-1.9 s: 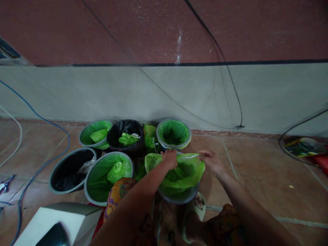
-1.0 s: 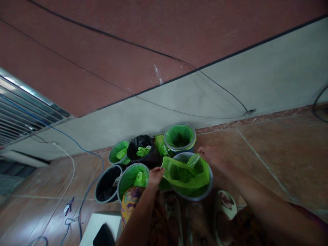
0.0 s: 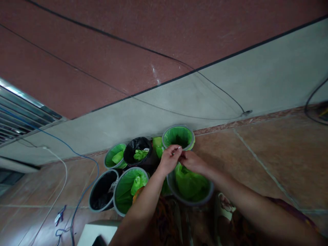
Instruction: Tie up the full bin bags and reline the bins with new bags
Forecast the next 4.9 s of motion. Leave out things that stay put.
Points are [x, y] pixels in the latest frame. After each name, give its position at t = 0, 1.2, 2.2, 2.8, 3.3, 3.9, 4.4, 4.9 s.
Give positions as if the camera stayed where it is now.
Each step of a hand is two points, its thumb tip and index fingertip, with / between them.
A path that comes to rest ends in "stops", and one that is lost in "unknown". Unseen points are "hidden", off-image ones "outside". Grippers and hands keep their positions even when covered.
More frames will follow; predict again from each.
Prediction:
left hand: [181, 150]/[181, 151] [181, 158]/[182, 162] unknown
right hand: [177, 159]/[178, 163] [182, 163]/[188, 170] [183, 164]/[186, 164] [191, 168]/[192, 170] [187, 167]/[184, 167] [190, 167]/[184, 166] [188, 161]/[184, 163] [196, 156]/[195, 160]

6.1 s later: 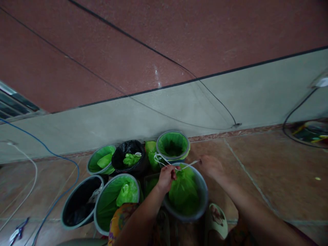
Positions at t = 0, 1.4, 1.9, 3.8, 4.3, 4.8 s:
filled green drawstring bin bag: [184, 190] [183, 193] [184, 194] [184, 196] [163, 167] [151, 141]
left hand: [176, 167]/[174, 173] [183, 172]/[179, 172] [181, 174]/[182, 172] [185, 176]/[186, 177] [136, 164]/[148, 166] [150, 152]/[143, 146]

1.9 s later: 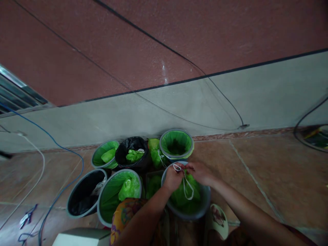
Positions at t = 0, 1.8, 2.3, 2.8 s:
filled green drawstring bin bag: [186, 193] [186, 195] [166, 165] [154, 138]
left hand: [184, 173]/[185, 171] [188, 175]/[189, 176] [139, 160]/[151, 163] [153, 149]/[147, 143]
right hand: [189, 169]/[184, 172] [187, 179]/[182, 178] [166, 140]/[165, 139] [160, 140]/[163, 136]

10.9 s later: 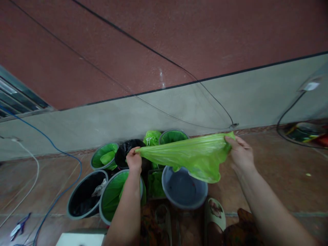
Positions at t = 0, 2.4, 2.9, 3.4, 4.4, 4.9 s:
empty green bin bag: [192, 154] [169, 140] [174, 139] [187, 150] [176, 149] [174, 149]
left hand: [139, 151]/[139, 148] [127, 145]/[128, 148] [128, 147]/[130, 150] [150, 147]/[143, 142] [155, 149]/[156, 143] [153, 148]/[155, 141]

